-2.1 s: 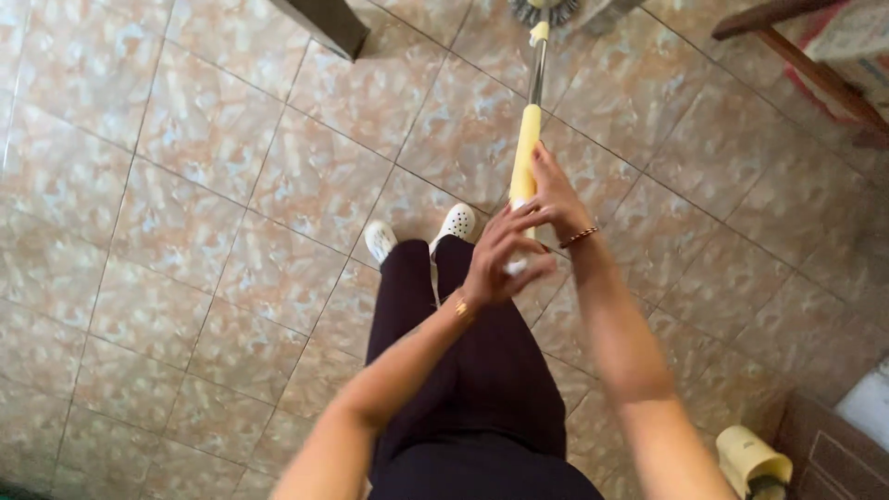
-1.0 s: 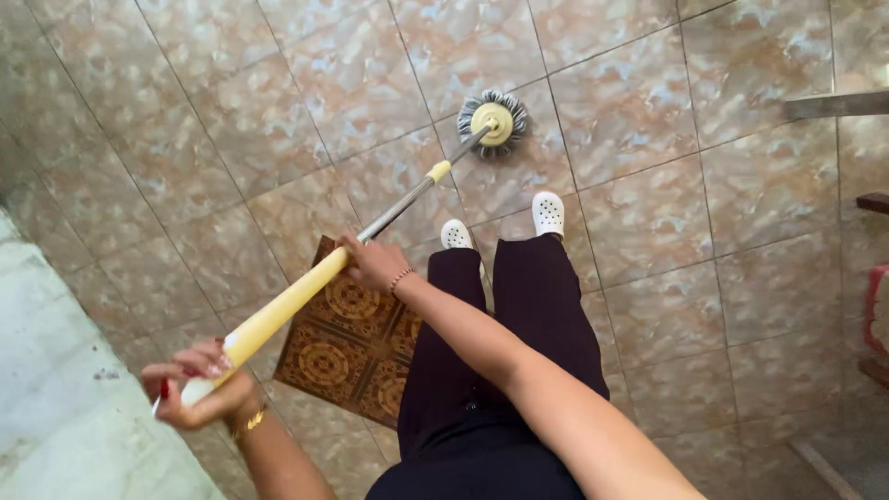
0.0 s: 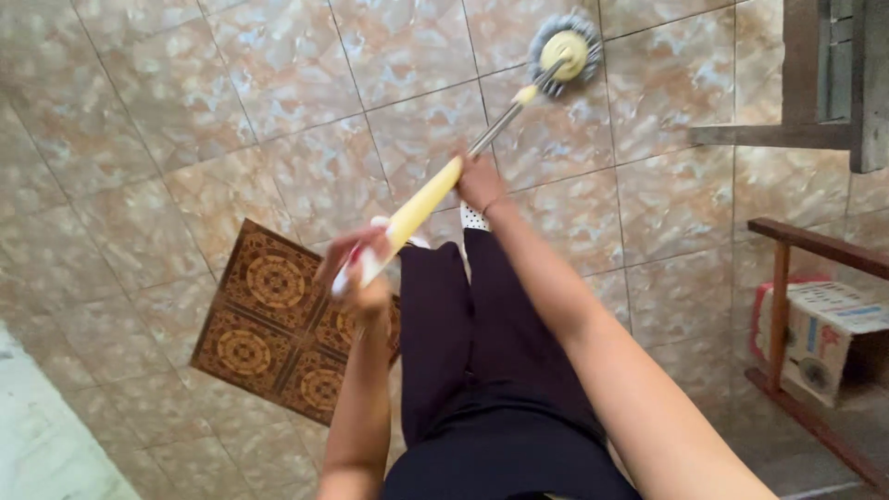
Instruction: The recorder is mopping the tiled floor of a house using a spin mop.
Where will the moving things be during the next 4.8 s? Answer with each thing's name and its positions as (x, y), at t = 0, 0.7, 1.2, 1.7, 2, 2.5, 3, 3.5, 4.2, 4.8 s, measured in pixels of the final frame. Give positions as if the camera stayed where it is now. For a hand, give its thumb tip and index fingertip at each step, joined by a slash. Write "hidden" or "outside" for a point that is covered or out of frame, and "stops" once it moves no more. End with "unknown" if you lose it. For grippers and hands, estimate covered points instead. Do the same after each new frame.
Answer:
spin mop with yellow handle: (460, 161) (580, 123) (561, 169) (499, 233) (618, 208) (525, 232) (536, 215) (381, 286) (269, 214) (147, 364)
left hand: (352, 263)/(369, 236) (503, 179)/(516, 170) (481, 221)/(496, 207) (412, 325)/(411, 313) (564, 282)/(579, 273) (463, 342)/(461, 315) (459, 298)/(470, 281) (246, 442)/(249, 413) (194, 360)/(205, 337) outside
right hand: (459, 181)/(453, 156) (554, 138)/(560, 112) (532, 182)/(539, 155) (471, 242)/(480, 221) (574, 207)/(590, 197) (493, 234)/(499, 220) (511, 221)/(515, 211) (391, 282)/(391, 269) (320, 202)/(309, 191) (196, 351)/(187, 339)

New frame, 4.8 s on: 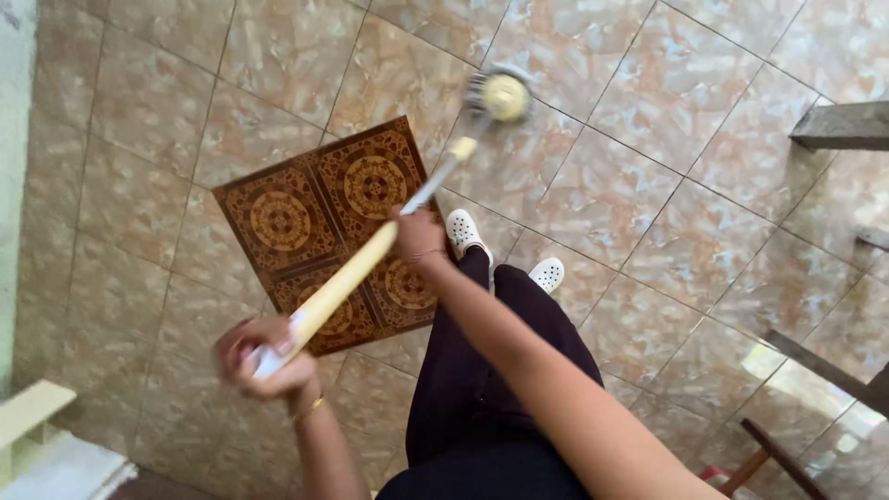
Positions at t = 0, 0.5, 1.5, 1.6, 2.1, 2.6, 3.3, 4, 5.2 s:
spin mop with yellow handle: (394, 226) (508, 196) (597, 269) (580, 284) (510, 344) (595, 309) (179, 270) (269, 164) outside
left hand: (243, 349)/(262, 332) (371, 245)/(398, 234) (521, 327)/(538, 322) (492, 363)/(510, 348) (375, 464)/(391, 425) (531, 357)/(552, 357) (1, 453)/(9, 420) (82, 235)/(102, 226) outside
right hand: (398, 235)/(393, 215) (488, 202)/(496, 188) (557, 259)/(578, 237) (533, 268)/(541, 255) (474, 328)/(477, 306) (566, 285)/(582, 266) (229, 267)/(218, 251) (326, 174)/(326, 159) (173, 46)/(128, 2)

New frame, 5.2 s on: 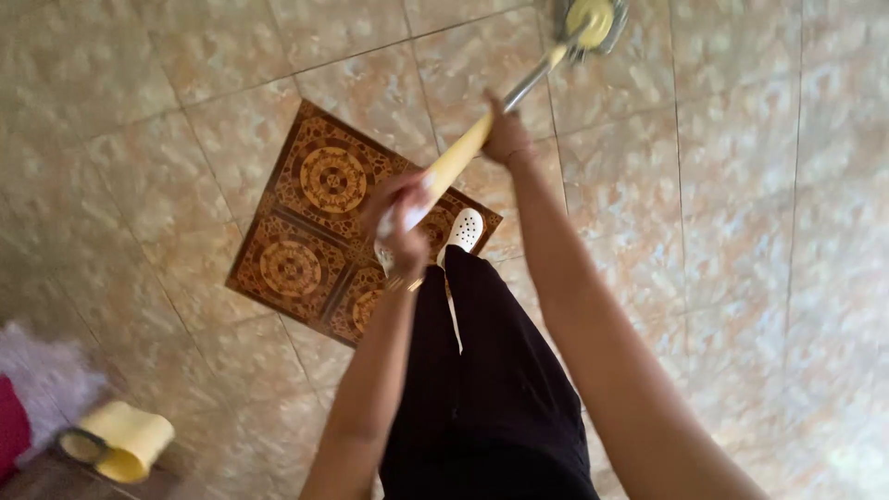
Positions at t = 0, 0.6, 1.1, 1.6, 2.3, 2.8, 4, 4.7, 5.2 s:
spin mop with yellow handle: (490, 119) (397, 162) (625, 99) (500, 66) outside outside outside outside outside
left hand: (405, 191)/(419, 179) (301, 282)/(307, 262) (560, 82)/(580, 87) (364, 8)/(391, 20) (151, 1)/outside outside outside outside outside
right hand: (476, 140)/(485, 88) (405, 192)/(395, 152) (585, 124)/(605, 102) (470, 103)/(481, 86) (352, 41)/(357, 8) outside outside outside outside

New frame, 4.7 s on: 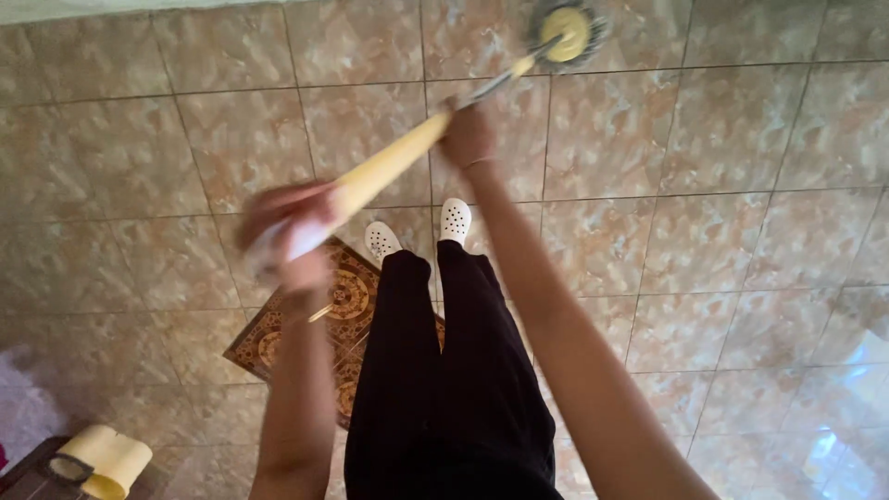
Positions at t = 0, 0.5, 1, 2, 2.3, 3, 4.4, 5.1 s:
spin mop with yellow handle: (446, 119) (409, 207) (573, 177) (458, 275) (383, 252) (449, 397) (456, 432) outside
left hand: (278, 212)/(291, 189) (200, 342)/(228, 305) (491, 242)/(505, 235) (315, 316)/(341, 309) (92, 306)/(179, 269) (374, 431)/(374, 425) (411, 482)/(413, 466) outside
right hand: (443, 132)/(446, 102) (400, 205)/(405, 186) (558, 181)/(563, 157) (446, 252)/(463, 232) (368, 220)/(380, 208) (436, 355)/(454, 346) (432, 364)/(455, 369) (476, 451)/(491, 445)

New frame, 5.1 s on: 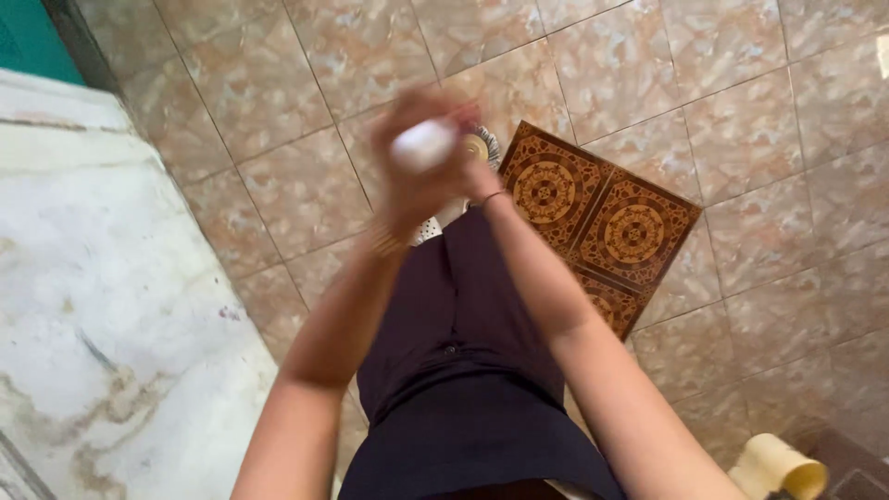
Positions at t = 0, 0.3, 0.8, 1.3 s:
spin mop with yellow handle: (451, 144) (563, 148) (646, 153) outside
left hand: (467, 126)/(463, 115) (726, 163)/(722, 116) (730, 177)/(723, 155) outside
right hand: (436, 171)/(441, 150) (471, 163)/(479, 144) (549, 162)/(559, 154) (661, 241)/(670, 236)

